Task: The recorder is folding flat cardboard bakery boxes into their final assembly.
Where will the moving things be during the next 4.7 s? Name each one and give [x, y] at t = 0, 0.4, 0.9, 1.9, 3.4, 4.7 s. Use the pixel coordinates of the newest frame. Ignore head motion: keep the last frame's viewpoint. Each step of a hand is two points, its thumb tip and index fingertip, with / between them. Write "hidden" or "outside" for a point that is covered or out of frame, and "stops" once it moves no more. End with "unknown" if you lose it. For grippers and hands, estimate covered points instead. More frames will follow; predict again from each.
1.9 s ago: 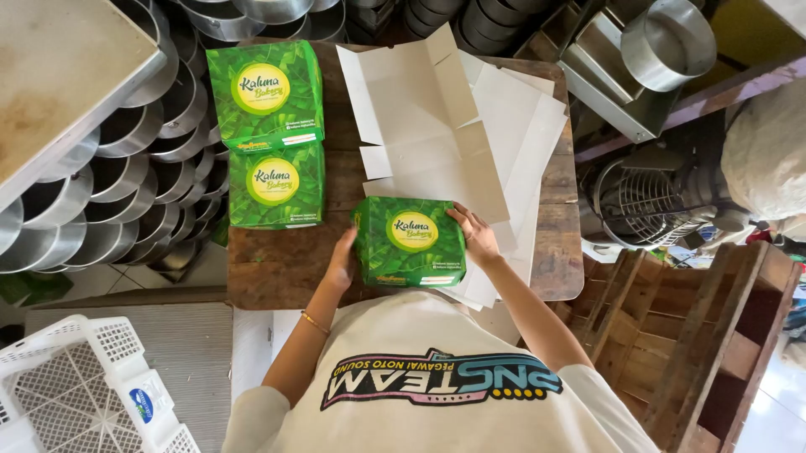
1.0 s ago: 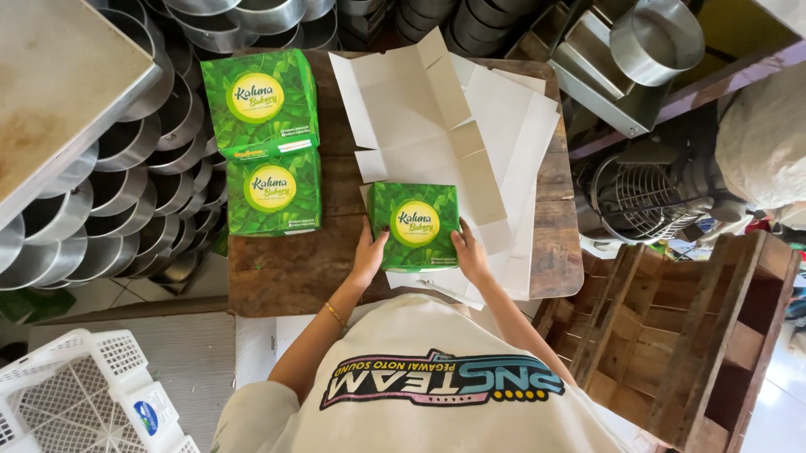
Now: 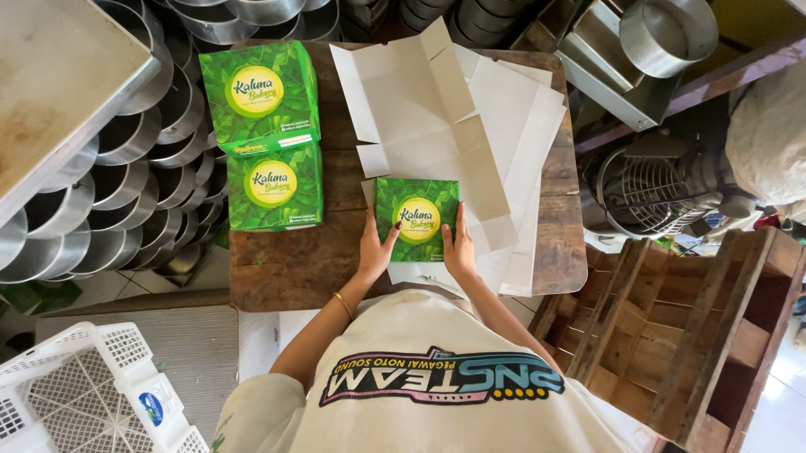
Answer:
green Kaluna Bakery box: [417, 220] [416, 219] [416, 220] [284, 199] [257, 187] [257, 187]
green Kaluna Bakery box with white inside: [422, 136] [422, 136] [422, 136] [422, 136] [416, 158] [438, 150]
left hand: [399, 226]/[371, 203] [398, 225]/[371, 202] [397, 225]/[374, 201] [262, 213]/[236, 193] [296, 221]/[303, 206] [415, 252]/[413, 261]
right hand: [445, 224]/[465, 199] [443, 223]/[463, 199] [445, 222]/[460, 201] [460, 235]/[464, 224] [429, 268]/[423, 253] [425, 257]/[433, 258]

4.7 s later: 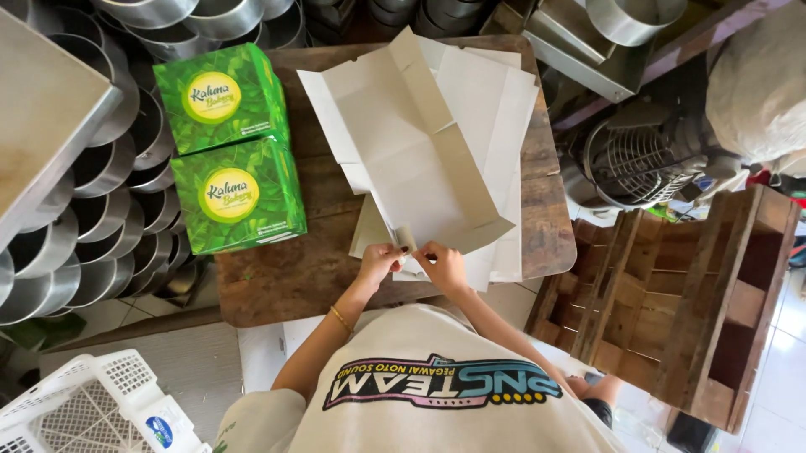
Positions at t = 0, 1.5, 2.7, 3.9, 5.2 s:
green Kaluna Bakery box with white inside: [403, 148] [408, 182] [434, 177] [421, 169] [409, 187]
left hand: [405, 250]/[403, 259] [397, 262]/[391, 269] [395, 257]/[392, 264] [441, 279]/[435, 278] [449, 253]/[443, 266]
right hand: [415, 254]/[422, 254] [404, 258]/[404, 262] [415, 256]/[418, 246] [447, 249]/[448, 261] [452, 264]/[453, 273]

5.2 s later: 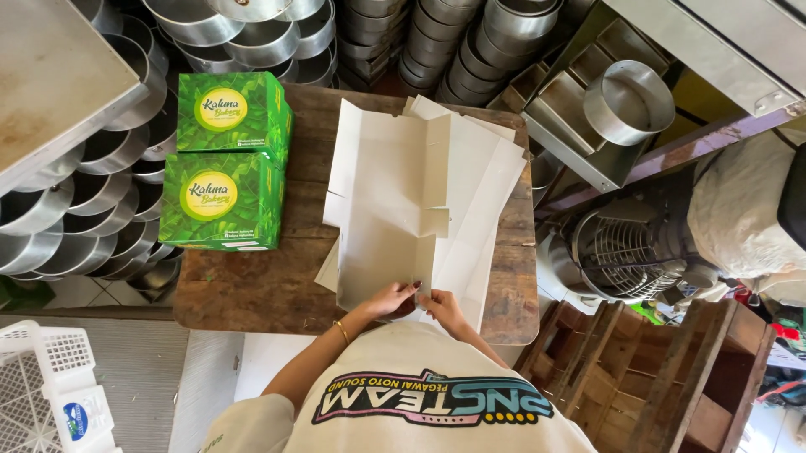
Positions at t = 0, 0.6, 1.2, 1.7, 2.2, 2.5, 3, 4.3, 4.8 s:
green Kaluna Bakery box with white inside: [387, 211] [388, 211] [388, 213] [387, 203] [389, 205] [400, 208] [407, 214] [431, 231] [427, 230]
left hand: [419, 285]/[413, 297] [420, 290]/[410, 302] [416, 283]/[412, 304] [409, 256]/[408, 252] [365, 230]/[312, 222] [369, 244]/[344, 224] [391, 272]/[385, 231] [370, 258]/[368, 264] [374, 253]/[368, 252]
right hand: [420, 296]/[419, 305] [428, 298]/[424, 302] [413, 297]/[415, 303] [448, 284]/[446, 263] [487, 265]/[485, 246] [469, 281]/[468, 262] [410, 224]/[417, 200] [378, 265]/[382, 262] [378, 253]/[381, 252]

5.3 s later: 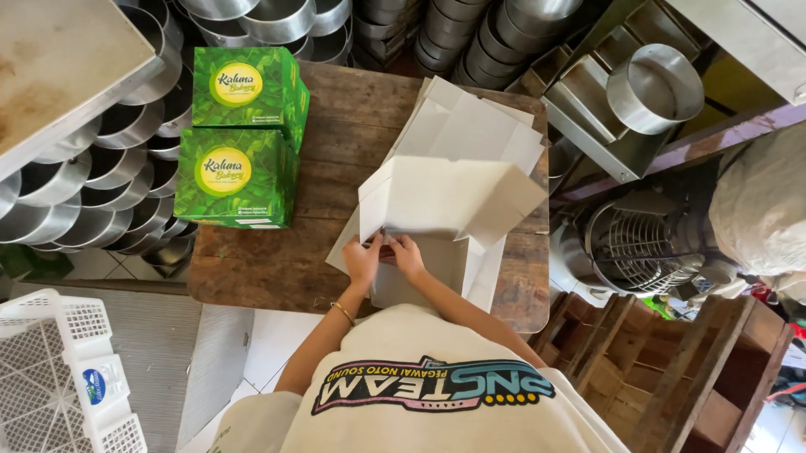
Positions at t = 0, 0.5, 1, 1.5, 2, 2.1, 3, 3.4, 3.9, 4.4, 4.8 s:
green Kaluna Bakery box with white inside: [437, 224] [436, 233] [437, 232] [404, 211] [370, 216] [370, 214] [394, 244] [390, 259] [393, 260] [389, 258] [417, 245]
left hand: [381, 233]/[373, 235] [383, 239]/[376, 238] [381, 237]/[369, 248] [436, 244]/[429, 235] [436, 221]/[434, 227] [428, 214]/[425, 220] [443, 245]/[438, 234] [449, 256]/[445, 240] [419, 263]/[419, 242] [457, 276]/[463, 251] [455, 277]/[465, 252]
right hand: [392, 238]/[388, 240] [389, 240]/[390, 242] [455, 276]/[476, 284] [467, 250]/[478, 236] [452, 253]/[441, 234] [455, 253]/[440, 229] [456, 237]/[463, 237] [456, 228]/[462, 234] [466, 227]/[466, 228] [456, 232]/[457, 234] [469, 247]/[461, 244]

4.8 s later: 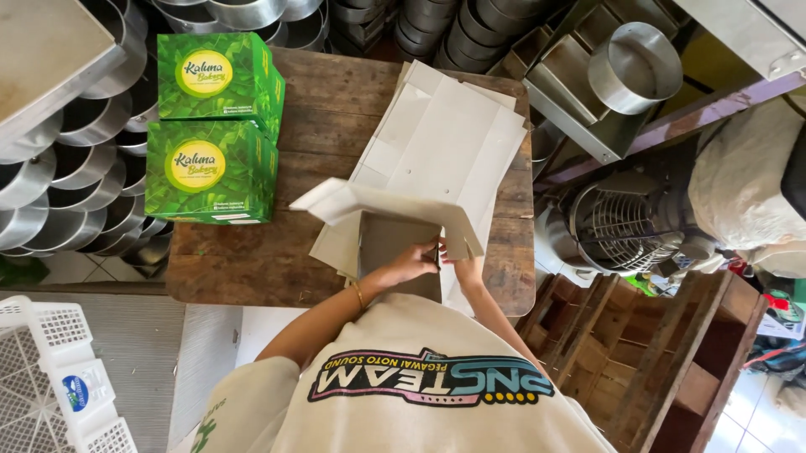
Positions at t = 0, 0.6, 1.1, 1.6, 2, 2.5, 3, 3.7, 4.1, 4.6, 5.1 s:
green Kaluna Bakery box with white inside: [398, 239] [397, 240] [394, 227] [400, 231] [401, 231] [401, 237] [402, 237] [401, 239] [428, 234] [448, 233] [448, 236]
left hand: [438, 270]/[447, 244] [440, 251]/[439, 215] [413, 228]/[412, 227] [432, 240]/[432, 224] [433, 238]/[430, 214] [432, 245]/[429, 219] [439, 247]/[437, 227] [432, 241]/[426, 223] [380, 220]/[361, 195] [402, 246]/[406, 213] [378, 238]/[381, 229]
right hand: [451, 239]/[442, 236] [455, 233]/[454, 216] [451, 226]/[456, 218] [445, 231]/[449, 225] [442, 235]/[446, 228] [453, 240]/[456, 233] [467, 236]/[461, 232] [468, 234]/[474, 224] [499, 219]/[506, 215] [405, 278]/[401, 271] [441, 227]/[449, 228]

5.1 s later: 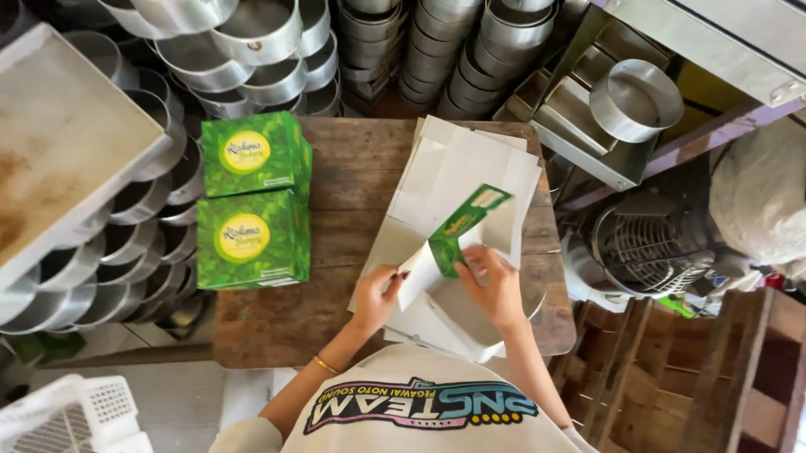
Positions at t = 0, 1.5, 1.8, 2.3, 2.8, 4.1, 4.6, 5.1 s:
green Kaluna Bakery box with white inside: [469, 271] [437, 262] [446, 275] [446, 271] [447, 277] [429, 261] [423, 276] [421, 270]
left hand: [401, 277]/[403, 268] [393, 266]/[392, 260] [395, 266]/[395, 261] [419, 283]/[404, 264] [400, 272]/[388, 270] [359, 244]/[380, 240] [382, 255]/[380, 251] [400, 266]/[383, 241]
right hand: [461, 263]/[469, 263] [410, 280]/[411, 278] [405, 287]/[408, 281] [421, 277]/[421, 266] [416, 271]/[414, 259] [478, 268]/[472, 266] [468, 280]/[465, 255] [451, 272]/[466, 258]

